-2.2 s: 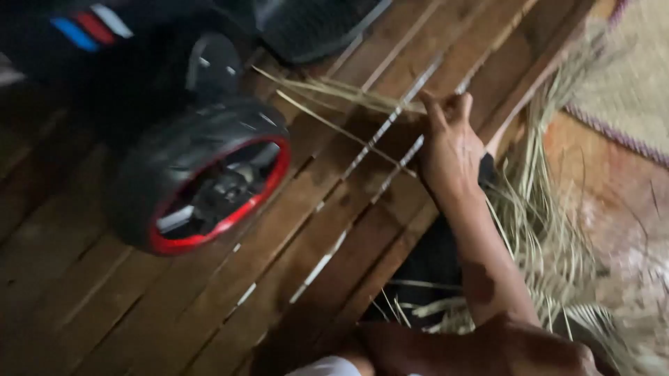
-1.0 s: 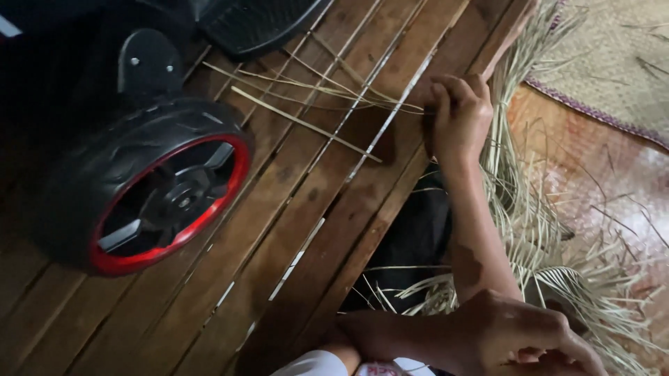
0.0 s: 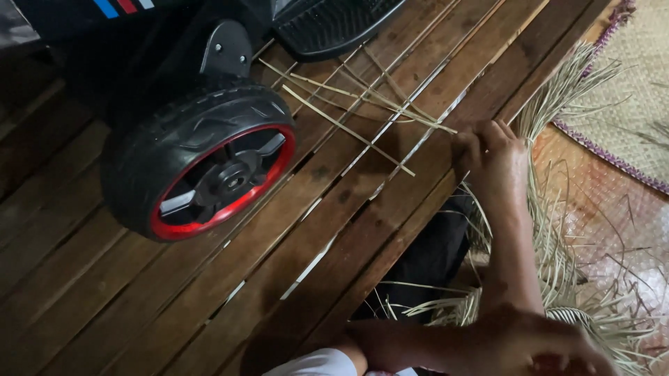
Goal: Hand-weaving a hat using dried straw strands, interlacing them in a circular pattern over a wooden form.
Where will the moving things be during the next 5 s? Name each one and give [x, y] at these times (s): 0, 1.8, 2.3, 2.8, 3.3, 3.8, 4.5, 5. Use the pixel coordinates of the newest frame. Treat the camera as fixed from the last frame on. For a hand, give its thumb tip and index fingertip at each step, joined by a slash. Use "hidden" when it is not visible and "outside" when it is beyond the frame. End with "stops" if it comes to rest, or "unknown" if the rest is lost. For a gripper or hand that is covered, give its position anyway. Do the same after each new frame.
dried straw strand: [371, 102] [404, 154] [409, 78] [409, 78] [412, 86] [451, 92] [527, 215] [523, 222]
left hand: outside/[603, 371] outside/[564, 361] unknown
right hand: [469, 135]/[466, 135] [498, 154]/[498, 149] [503, 104]/[502, 101] [468, 110]/[467, 103] [464, 129]/[467, 129] [511, 153]/[512, 154] [564, 296]/[562, 297] [595, 365]/[596, 359]

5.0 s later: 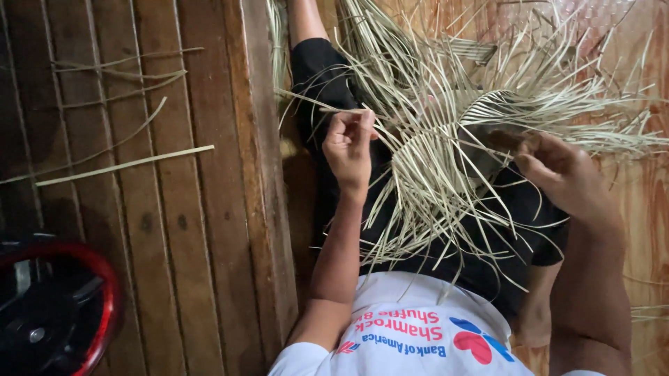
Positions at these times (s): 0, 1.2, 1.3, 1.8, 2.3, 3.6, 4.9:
dried straw strand: [340, 110] [403, 192] [383, 180] [297, 162] [111, 113] [84, 119] hidden
long curved dried straw strand: [89, 158] [89, 158] [89, 158] [89, 158] [89, 158] [90, 136] [382, 150]
left hand: [368, 117]/[368, 116] [376, 199]/[377, 206] [348, 190]/[345, 194] [160, 314]/[143, 298] outside outside [364, 158]/[351, 155]
right hand: [522, 164]/[520, 158] [442, 188]/[446, 193] [442, 169]/[446, 177] [360, 120]/[352, 118] [175, 82]/[182, 77] [142, 113]/[160, 108] [420, 139]/[407, 137]

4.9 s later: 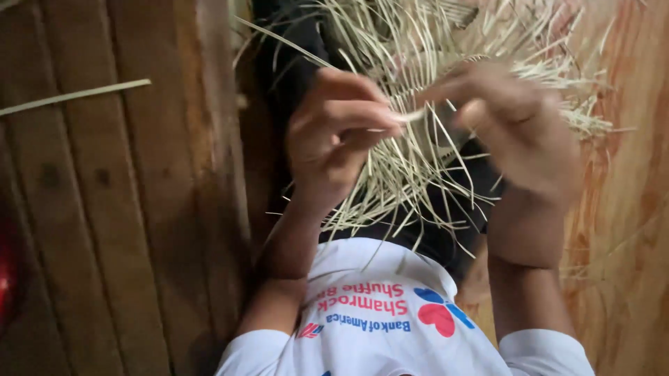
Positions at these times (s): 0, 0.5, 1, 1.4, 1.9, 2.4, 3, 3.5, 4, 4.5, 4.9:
partly woven straw hat on wooden form: [434, 115] [434, 115] [421, 124] [417, 127] [426, 121] [430, 113] [434, 115] [424, 110] stops
long curved dried straw strand: [408, 116] [389, 125] [380, 117] [381, 119] [377, 118] [381, 110] hidden hidden hidden hidden hidden
left hand: [396, 123]/[387, 116] [333, 127]/[356, 136] [364, 128]/[362, 122] [366, 123]/[365, 120] [370, 121]/[373, 116] [369, 121]/[370, 118] [368, 121]/[369, 119] [367, 119]/[365, 116] stops
right hand: [457, 109]/[438, 105] [432, 111]/[429, 108] [388, 112]/[389, 109] [382, 118]/[391, 109] [385, 117]/[392, 110] [399, 95]/[402, 96] [462, 68]/[474, 83] [388, 122]/[400, 112] [385, 123]/[401, 114] [382, 125]/[396, 117] [389, 123]/[401, 116]

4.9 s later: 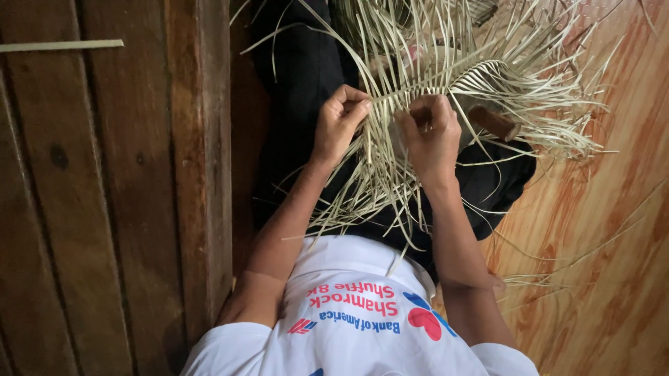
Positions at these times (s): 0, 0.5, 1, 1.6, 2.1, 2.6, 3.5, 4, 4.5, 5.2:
left hand: [371, 106]/[371, 101] [372, 107]/[372, 102] [371, 106]/[374, 100] [374, 111]/[372, 108] [377, 105]/[379, 102] [376, 107]/[379, 100] [375, 107]/[377, 111] [378, 108]/[380, 110] [379, 106]/[377, 107] [385, 107]/[384, 108]
right hand: [398, 113]/[414, 108] [388, 110]/[402, 100] [378, 110]/[377, 106] [379, 98]/[386, 104] [382, 109]/[375, 107] [386, 100]/[385, 103] [424, 57]/[430, 64] [406, 91]/[410, 88] [397, 119]/[407, 111] [401, 111]/[404, 117]

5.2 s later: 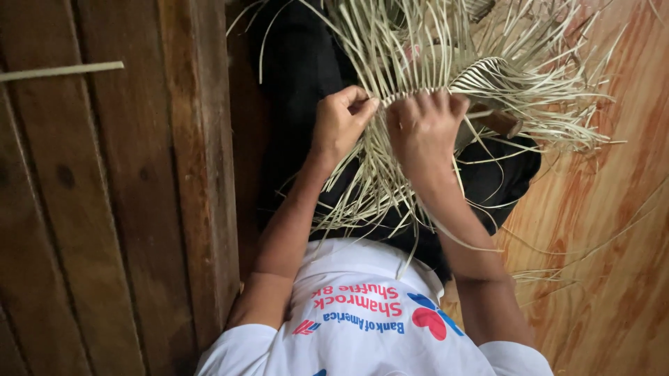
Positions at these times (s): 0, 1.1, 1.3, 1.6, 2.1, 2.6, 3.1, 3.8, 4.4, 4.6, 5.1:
left hand: [378, 104]/[377, 104] [370, 103]/[374, 104] [368, 102]/[372, 104] [366, 99]/[370, 101] [363, 98]/[369, 100] [366, 102]/[371, 102] [374, 102]/[373, 104] stops
right hand: [393, 106]/[396, 112] [411, 118]/[405, 112] [407, 117]/[403, 109] [416, 124]/[411, 111] [394, 129]/[387, 119] [405, 131]/[389, 123] [398, 142]/[381, 131] [459, 76]/[449, 80] [384, 106]/[375, 94] [383, 97]/[376, 94] [378, 114]/[379, 115]

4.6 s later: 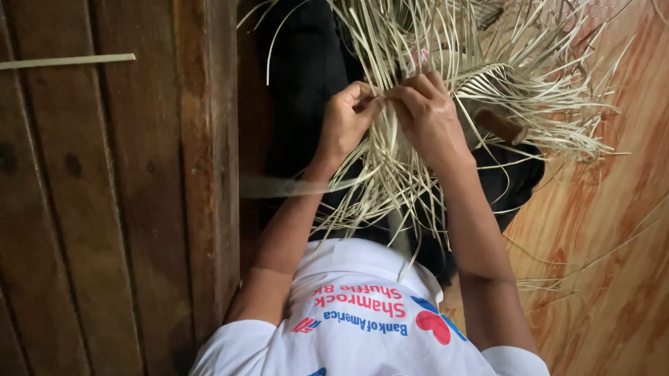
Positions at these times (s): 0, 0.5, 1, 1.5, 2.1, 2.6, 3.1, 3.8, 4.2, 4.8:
partly woven straw hat on wooden form: [441, 109] [447, 110] [452, 109] [450, 108] [450, 107] [444, 105] [457, 106] [461, 112] [463, 116] [480, 116]
left hand: [383, 101]/[381, 100] [384, 105]/[386, 103] [392, 101]/[389, 109] [387, 100]/[382, 113] [392, 100]/[384, 110] [389, 98]/[379, 110] [400, 100]/[388, 111] [423, 114]/[414, 101] [438, 114]/[409, 104] [470, 112]/[456, 104]
right hand: [396, 96]/[389, 94] [391, 113]/[392, 115] [401, 110]/[400, 110] [425, 59]/[425, 59] [402, 96]/[410, 90] [455, 112]/[460, 120] [407, 161]/[411, 168] [371, 160]/[446, 110] [374, 167]/[437, 130] [462, 130]/[477, 106]

